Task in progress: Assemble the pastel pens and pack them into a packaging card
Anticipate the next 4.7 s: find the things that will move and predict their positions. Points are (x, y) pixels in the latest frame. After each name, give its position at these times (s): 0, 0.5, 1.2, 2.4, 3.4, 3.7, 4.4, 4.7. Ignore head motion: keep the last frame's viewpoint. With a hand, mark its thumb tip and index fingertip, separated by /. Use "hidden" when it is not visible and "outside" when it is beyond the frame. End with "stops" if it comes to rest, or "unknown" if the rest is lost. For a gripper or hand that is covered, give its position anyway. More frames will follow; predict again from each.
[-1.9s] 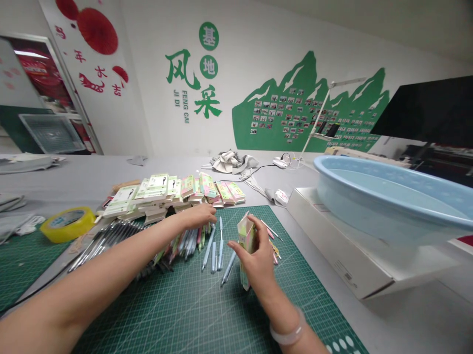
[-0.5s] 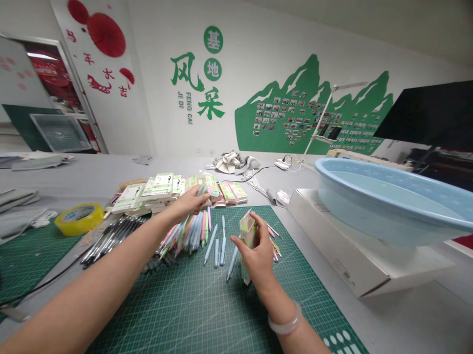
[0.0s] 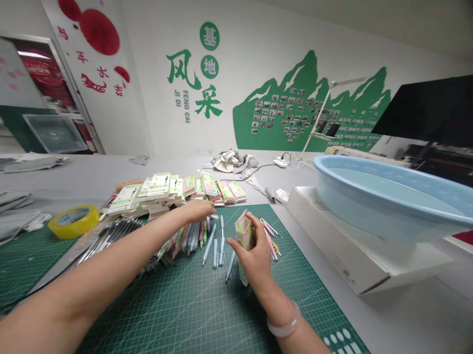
pastel green and pink pen box: (245, 243) (245, 242) (244, 244) (232, 235) (229, 241) (229, 241) (235, 238) (237, 239)
bunch of pastel pens: (214, 216) (215, 223) (196, 206) (189, 194) (210, 209) (217, 212) (235, 220) (231, 224)
left hand: (205, 216)/(209, 220) (207, 220)/(214, 225) (196, 212)/(200, 208) (194, 177)/(196, 180) (220, 195)/(216, 195) (228, 199)/(232, 201) (234, 218)/(241, 199) (235, 238)/(245, 219)
right hand: (230, 239)/(248, 215) (230, 239)/(249, 215) (230, 239)/(248, 216) (219, 240)/(238, 214) (218, 246)/(233, 219) (217, 247)/(235, 218) (219, 241)/(241, 216) (224, 240)/(241, 217)

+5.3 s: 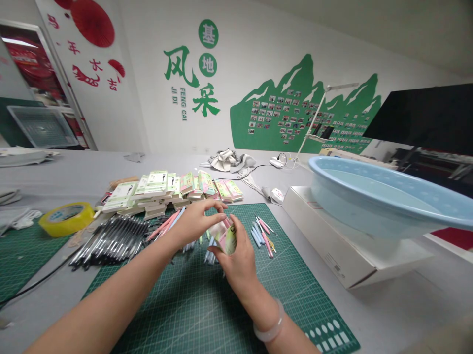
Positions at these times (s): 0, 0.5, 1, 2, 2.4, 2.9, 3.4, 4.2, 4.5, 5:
pastel green and pink pen box: (225, 237) (228, 237) (228, 236) (233, 241) (233, 251) (236, 228) (238, 208) (232, 225) (227, 232) (228, 233)
left hand: (225, 216)/(226, 217) (231, 220)/(233, 214) (184, 220)/(182, 221) (208, 231)/(219, 227) (224, 235)/(231, 240) (242, 213)/(241, 213) (235, 204)/(236, 186) (236, 231)/(233, 226) (219, 227)/(217, 223) (218, 229)/(216, 225)
right hand: (214, 246)/(232, 217) (214, 244)/(236, 215) (217, 243)/(231, 217) (217, 251)/(241, 222) (214, 251)/(238, 225) (220, 231)/(245, 205) (226, 217)/(247, 194) (232, 242)/(240, 212) (242, 238)/(239, 223) (241, 237)/(239, 229)

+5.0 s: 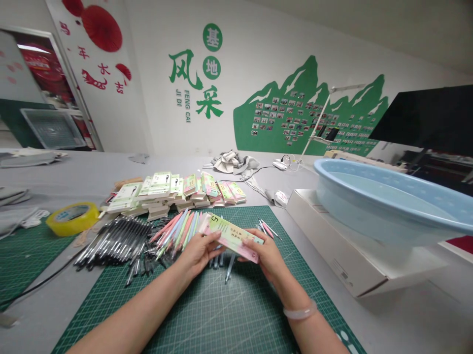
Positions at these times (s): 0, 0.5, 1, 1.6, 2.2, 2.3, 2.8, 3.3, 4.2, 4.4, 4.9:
pastel green and pink pen box: (231, 237) (236, 246) (234, 250) (237, 240) (231, 245) (231, 246) (227, 241) (226, 238) (227, 251) stops
left hand: (222, 232)/(219, 228) (224, 267)/(225, 250) (230, 254)/(239, 245) (226, 259)/(235, 237) (219, 256)/(234, 243) (220, 257)/(234, 244) (223, 252)/(224, 221) (213, 232)/(211, 222) (212, 230)/(215, 224) (215, 233)/(219, 228) (215, 234)/(220, 228)
right hand: (244, 241)/(243, 233) (254, 231)/(253, 227) (256, 230)/(252, 225) (264, 225)/(249, 221) (244, 237)/(241, 228) (242, 239)/(239, 235) (247, 233)/(245, 233) (242, 236)/(242, 241) (235, 245)/(222, 254) (237, 240)/(222, 252) (233, 245)/(224, 250)

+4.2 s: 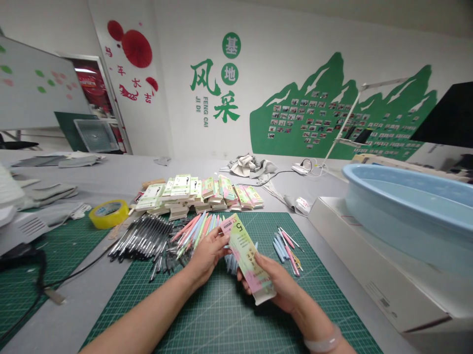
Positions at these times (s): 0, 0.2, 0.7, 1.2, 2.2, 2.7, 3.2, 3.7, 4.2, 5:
pastel green and pink pen box: (248, 258) (249, 257) (247, 258) (249, 258) (265, 213) (268, 208) (270, 204) (273, 207) stops
light blue pen: (250, 271) (250, 271) (250, 271) (250, 271) (250, 271) (250, 271) (250, 271) (253, 268) (253, 265) (250, 261)
left hand: (231, 235)/(234, 228) (235, 238)/(238, 233) (234, 239)/(239, 233) (236, 238)/(240, 231) (234, 237)/(234, 236) (232, 238)/(234, 239) (235, 246)/(239, 247) (202, 225)/(204, 226) (201, 227)/(196, 229) (196, 229)/(193, 231)
right hand: (255, 252)/(241, 260) (257, 247)/(241, 258) (253, 252)/(243, 256) (256, 249)/(240, 257) (267, 218)/(267, 217) unknown

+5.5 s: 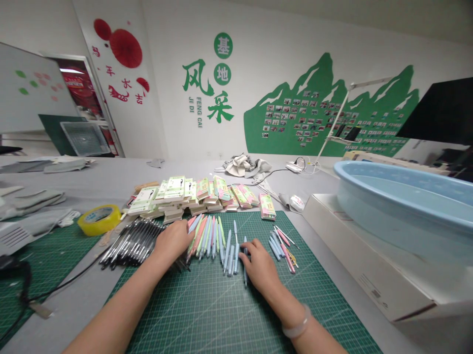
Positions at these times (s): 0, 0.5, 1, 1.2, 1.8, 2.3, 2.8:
left hand: (191, 231)/(187, 234) (184, 229)/(182, 234) (202, 229)/(201, 232) (230, 253)/(228, 250) (234, 272)/(238, 250) (233, 272)/(237, 252) (232, 270)/(237, 254)

